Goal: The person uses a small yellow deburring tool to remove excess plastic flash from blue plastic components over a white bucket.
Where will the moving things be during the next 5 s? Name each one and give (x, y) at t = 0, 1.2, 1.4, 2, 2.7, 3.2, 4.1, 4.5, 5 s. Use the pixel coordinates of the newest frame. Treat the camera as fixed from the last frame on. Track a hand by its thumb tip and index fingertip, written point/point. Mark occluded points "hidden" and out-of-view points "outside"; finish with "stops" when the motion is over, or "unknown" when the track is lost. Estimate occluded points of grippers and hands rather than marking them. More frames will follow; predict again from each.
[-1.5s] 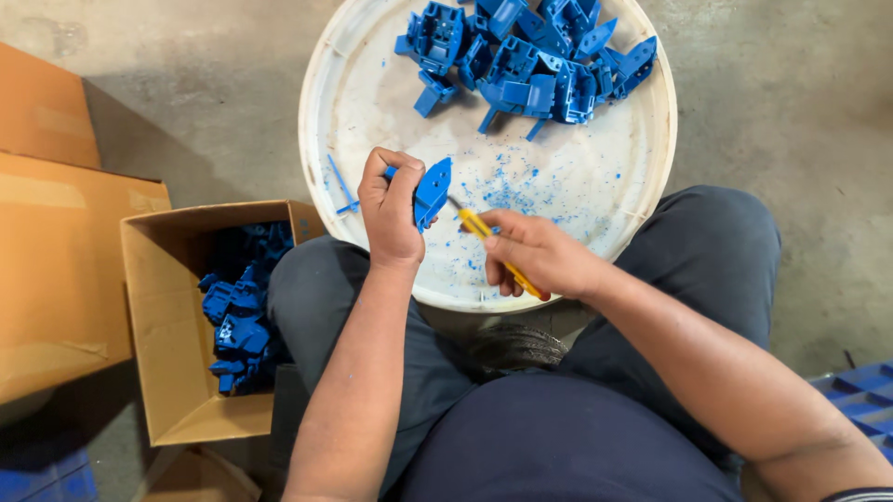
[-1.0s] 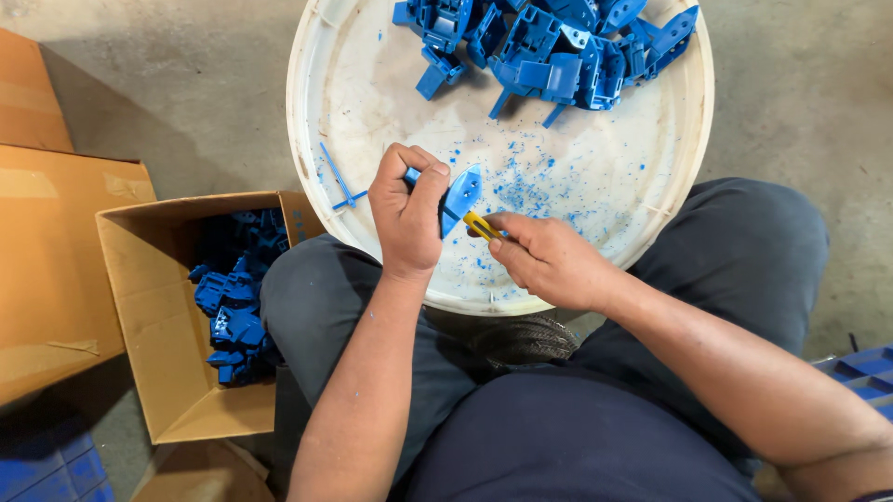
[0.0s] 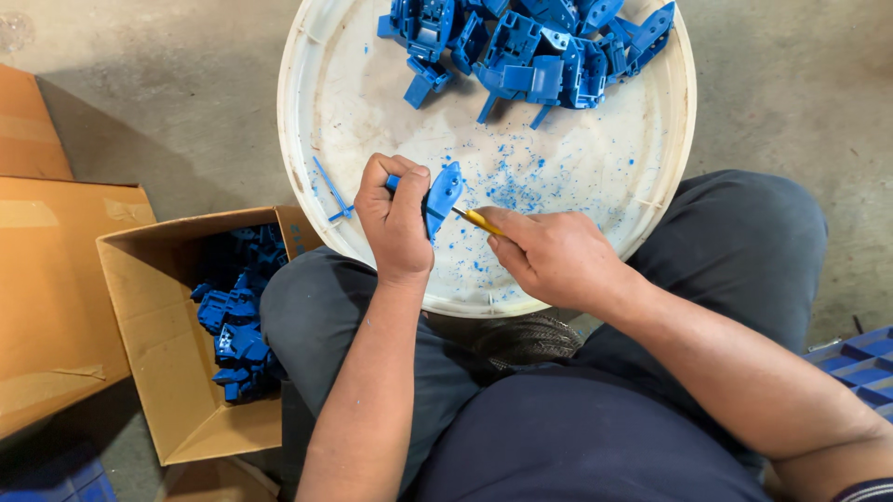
blue plastic component: (434, 197) (439, 193) (437, 192) (439, 180) (437, 192) (438, 194) (452, 190) (463, 177) (484, 185)
yellow deburring knife: (486, 224) (480, 225) (485, 214) (488, 204) (478, 225) (482, 225) (511, 219) (532, 180) (549, 161)
left hand: (418, 171)/(415, 186) (424, 167)/(419, 183) (423, 166)/(418, 182) (432, 172)/(419, 138) (427, 167)/(423, 175) (429, 173)/(422, 180) (444, 174)/(437, 182) (456, 160)/(453, 156) (509, 224)/(495, 165)
right hand: (494, 243)/(481, 214) (487, 241)/(486, 225) (491, 234)/(487, 213) (493, 225)/(479, 199) (480, 242)/(484, 232) (482, 241)/(482, 228) (516, 237)/(524, 227) (520, 202)/(528, 202) (530, 180)/(520, 176)

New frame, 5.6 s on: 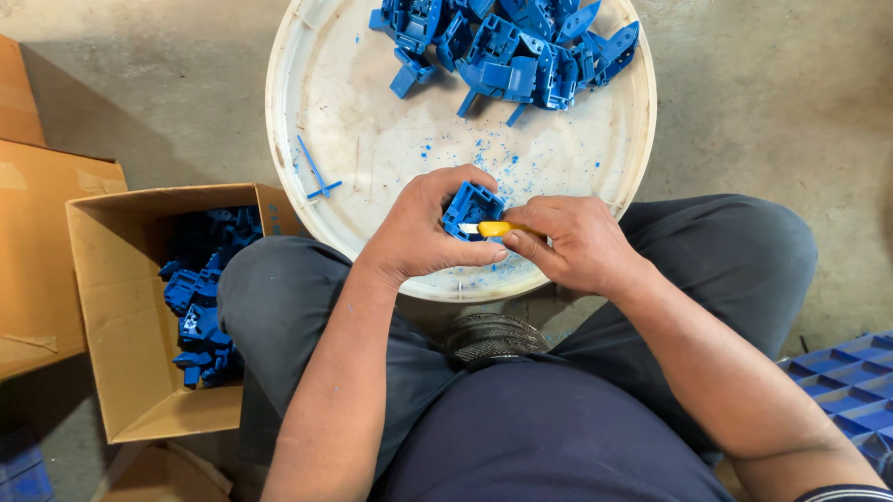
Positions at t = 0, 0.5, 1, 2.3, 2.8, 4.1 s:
blue plastic component: (472, 213) (469, 208) (469, 198) (464, 194) (469, 200) (468, 207)
yellow deburring knife: (500, 229) (495, 223) (497, 203) (509, 203) (508, 211) (504, 216)
left hand: (499, 257)/(491, 203) (503, 248)/(490, 200) (516, 220)/(488, 186) (516, 218)/(477, 175) (516, 232)/(488, 186) (510, 236)/(487, 194)
right hand: (508, 238)/(506, 222) (508, 234)/(506, 214) (515, 219)/(508, 197) (518, 216)/(514, 201) (516, 220)/(515, 206) (514, 224)/(509, 213)

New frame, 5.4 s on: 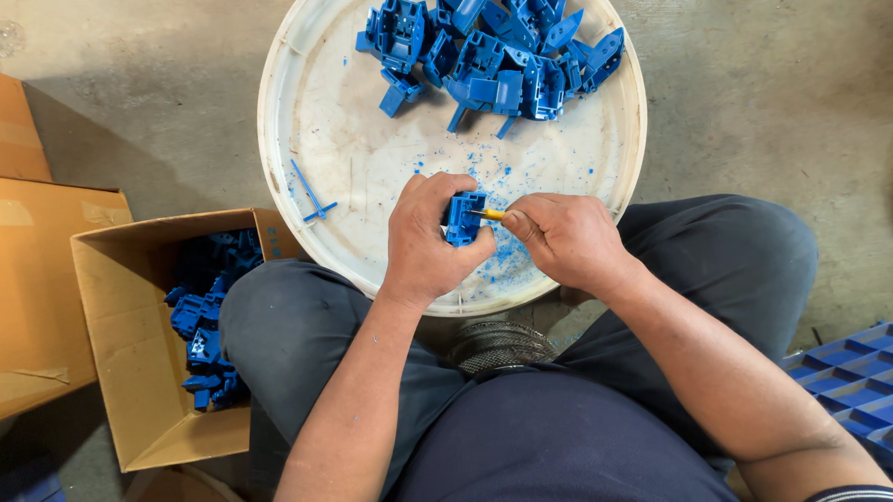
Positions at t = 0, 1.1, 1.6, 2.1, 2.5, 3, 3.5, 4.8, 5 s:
yellow deburring knife: (500, 215) (492, 206) (494, 215) (488, 223) (504, 209) (500, 217) (497, 217) (499, 236) (500, 239)
left hand: (484, 230)/(473, 192) (509, 220)/(468, 188) (516, 233)/(473, 192) (512, 230)/(476, 202) (505, 227)/(471, 195) (507, 231)/(474, 194) (509, 228)/(474, 192) (500, 256)/(490, 211) (500, 255)/(490, 210)
right hand: (503, 217)/(515, 224) (510, 222)/(491, 190) (508, 219)/(505, 222) (505, 230)/(499, 227) (509, 223)/(504, 205) (519, 230)/(497, 205) (516, 229)/(499, 210) (512, 249)/(509, 231) (510, 250)/(506, 231)

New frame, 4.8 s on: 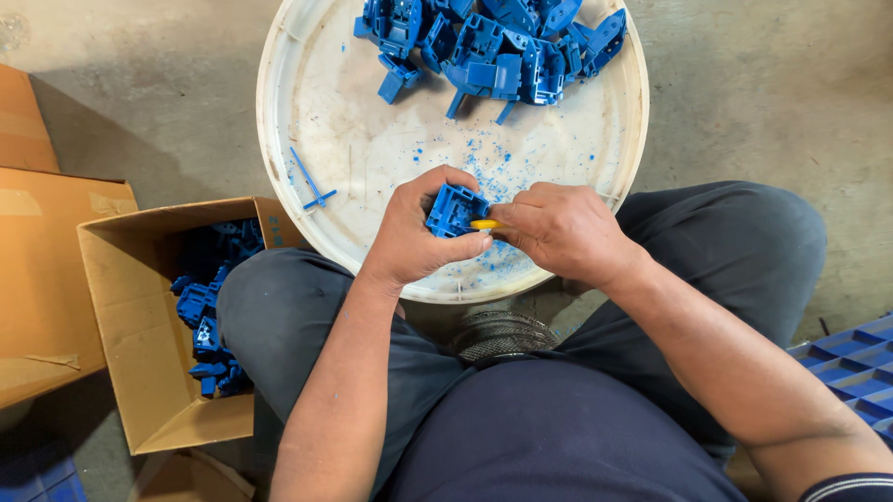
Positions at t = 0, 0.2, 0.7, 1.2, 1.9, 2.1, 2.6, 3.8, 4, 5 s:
right hand: (500, 237)/(497, 219) (498, 238)/(493, 219) (493, 232)/(492, 212) (496, 235)/(493, 211) (499, 238)/(490, 213) (506, 232)/(491, 207) (498, 226)/(495, 215) (495, 233)/(495, 220) (498, 238)/(494, 225) (504, 217)/(504, 218)

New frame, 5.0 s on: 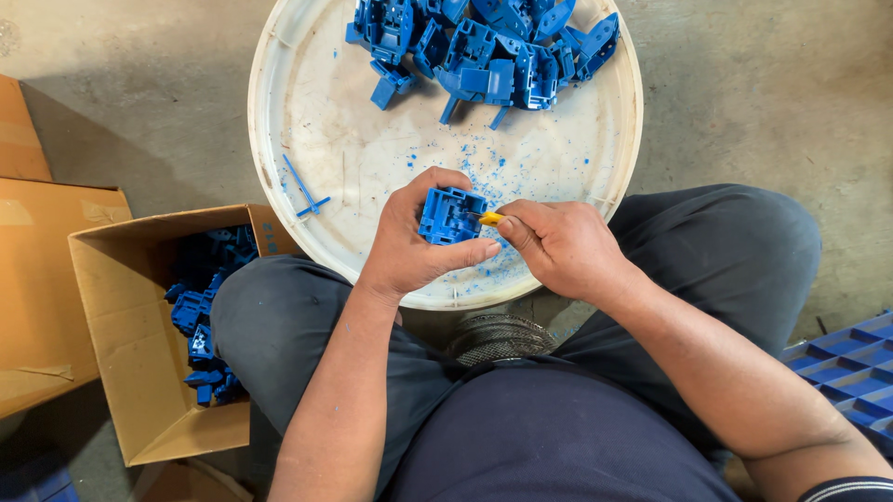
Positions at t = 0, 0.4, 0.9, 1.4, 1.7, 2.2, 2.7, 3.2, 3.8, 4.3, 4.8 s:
blue plastic component: (451, 216) (452, 218) (453, 220) (455, 221) (454, 220) (450, 213) (459, 219) (478, 204) (441, 215) (442, 222) (445, 223)
yellow deburring knife: (494, 219) (489, 224) (486, 225) (487, 223) (487, 223) (486, 217) (527, 192) (541, 200) (505, 206) (517, 233) (508, 235)
left hand: (494, 252)/(471, 200) (494, 254)/(471, 200) (497, 254)/(472, 201) (497, 250)/(469, 200) (498, 248)/(470, 200) (497, 237)/(465, 193) (492, 241)/(464, 185) (458, 190)/(436, 148) (427, 170)/(441, 169) (437, 177)/(440, 180) (458, 199)/(445, 179)
right hand: (501, 223)/(501, 223) (496, 226)/(506, 233) (495, 226)/(504, 237) (495, 226)/(505, 234) (497, 226)/(505, 235) (496, 224)/(499, 228) (510, 204)/(504, 196) (515, 213)/(503, 179) (510, 216)/(496, 207) (476, 260)/(496, 223) (464, 262)/(510, 246)

